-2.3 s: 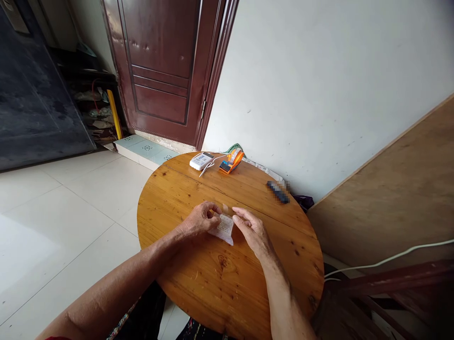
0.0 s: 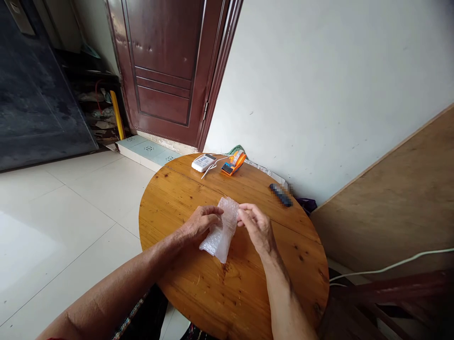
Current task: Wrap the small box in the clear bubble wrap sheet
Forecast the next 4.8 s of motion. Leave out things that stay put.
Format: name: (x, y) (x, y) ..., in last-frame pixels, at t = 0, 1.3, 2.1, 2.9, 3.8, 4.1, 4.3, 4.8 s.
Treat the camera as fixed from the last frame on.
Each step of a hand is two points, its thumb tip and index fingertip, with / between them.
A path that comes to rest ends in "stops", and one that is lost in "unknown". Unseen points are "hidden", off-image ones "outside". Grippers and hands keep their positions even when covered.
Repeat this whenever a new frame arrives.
clear bubble wrap sheet: (221, 230) (225, 228) (227, 224) (229, 225) (224, 236) (228, 255) (221, 254) (221, 250)
small cream labelled box: hidden (217, 240) (224, 234) stops
left hand: (219, 221)/(224, 215) (224, 222)/(216, 216) (203, 211)/(208, 203) (209, 222)/(216, 218) (207, 218)/(220, 216) (211, 232)/(216, 232) (204, 252)/(212, 246) (211, 252)/(222, 226)
right hand: (238, 210)/(237, 208) (236, 213)/(235, 217) (249, 221)/(252, 227) (249, 222)/(248, 223) (231, 257)/(226, 266) (232, 283)/(227, 295) (236, 265)/(232, 265) (225, 244)/(224, 222)

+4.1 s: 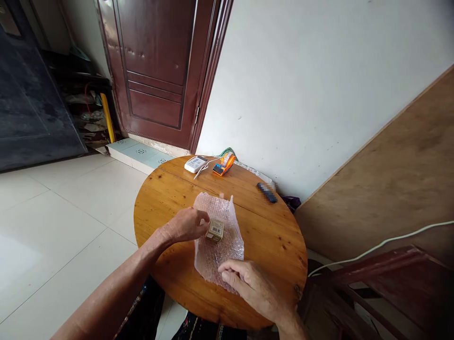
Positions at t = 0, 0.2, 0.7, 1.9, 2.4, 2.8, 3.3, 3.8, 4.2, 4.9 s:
small cream labelled box: (216, 230) (216, 230) (217, 229) (271, 241) (271, 241) (271, 241) (271, 241) (272, 244) (225, 215) (219, 220)
left hand: (203, 226)/(209, 227) (197, 245)/(205, 240) (204, 245)/(214, 221) (222, 266)/(221, 238) (217, 230)/(216, 213) (213, 226)/(212, 207) (233, 266)/(232, 234) (234, 266)/(231, 235) (208, 223)/(214, 221) (209, 239)/(213, 240)
right hand: (223, 270)/(219, 281) (226, 254)/(223, 256) (217, 238)/(216, 218) (229, 223)/(227, 214) (229, 226)/(228, 217) (230, 225)/(231, 217) (237, 224)/(233, 215) (266, 245)/(273, 235) (219, 222)/(223, 211) (218, 228)/(221, 211)

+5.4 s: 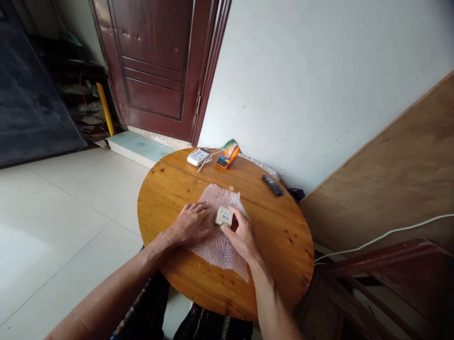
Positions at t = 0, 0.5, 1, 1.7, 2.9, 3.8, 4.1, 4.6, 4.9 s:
clear bubble wrap sheet: (219, 234) (219, 234) (225, 233) (231, 212) (227, 211) (222, 207) (222, 206) (235, 208) (239, 208)
left hand: (209, 231)/(213, 213) (208, 231)/(212, 212) (197, 252)/(205, 250) (216, 205)/(218, 205) (216, 212)/(219, 212) (202, 206)/(199, 200) (197, 208)/(189, 203) (216, 210)/(215, 211) (221, 221)/(226, 218)
right hand: (225, 225)/(226, 208) (223, 227)/(224, 211) (229, 217)/(231, 203) (238, 216)/(240, 206) (244, 215)/(244, 210) (218, 220)/(218, 212) (217, 219)/(215, 208) (220, 219)/(216, 212) (226, 221)/(225, 211)

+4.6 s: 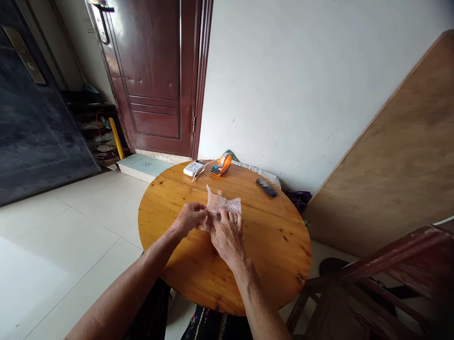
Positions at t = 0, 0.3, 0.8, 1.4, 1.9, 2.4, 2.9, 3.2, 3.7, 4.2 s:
clear bubble wrap sheet: (221, 208) (224, 207) (226, 214) (226, 216) (226, 216) (219, 205) (218, 204) (219, 204) (219, 209) (220, 211)
left hand: (207, 212)/(207, 214) (211, 221)/(217, 220) (215, 223)/(215, 223) (216, 225)/(221, 220) (217, 225)/(221, 220) (221, 224)/(223, 219) (218, 222)/(219, 209) (213, 225)/(220, 211) (213, 229)/(224, 212) (214, 229)/(223, 220)
right hand: (211, 220)/(208, 214) (217, 222)/(215, 213) (238, 218)/(245, 214) (233, 220)/(239, 222) (233, 220)/(238, 228) (218, 210)/(220, 215) (219, 222)/(215, 210) (221, 220)/(218, 209) (224, 211)/(219, 209) (224, 205)/(225, 207)

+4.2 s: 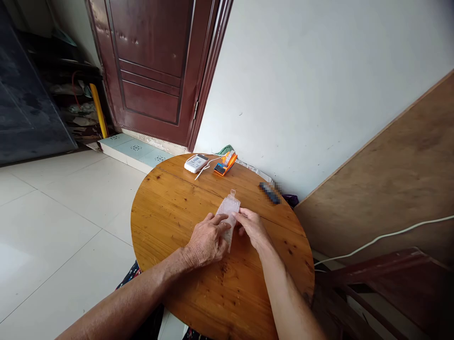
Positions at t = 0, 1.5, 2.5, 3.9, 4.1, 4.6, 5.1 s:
clear bubble wrap sheet: (227, 218) (224, 235) (222, 235) (220, 232) stops
left hand: (221, 241)/(231, 230) (223, 236)/(224, 226) (225, 231)/(223, 217) (225, 225)/(219, 215) (224, 221)/(218, 214) (219, 224)/(217, 209) (217, 223)/(217, 211)
right hand: (232, 212)/(230, 212) (229, 243)/(225, 239) (226, 223)/(225, 229) (227, 216)/(224, 222) (226, 217)/(223, 220) (227, 213)/(225, 218) (226, 218)/(223, 220)

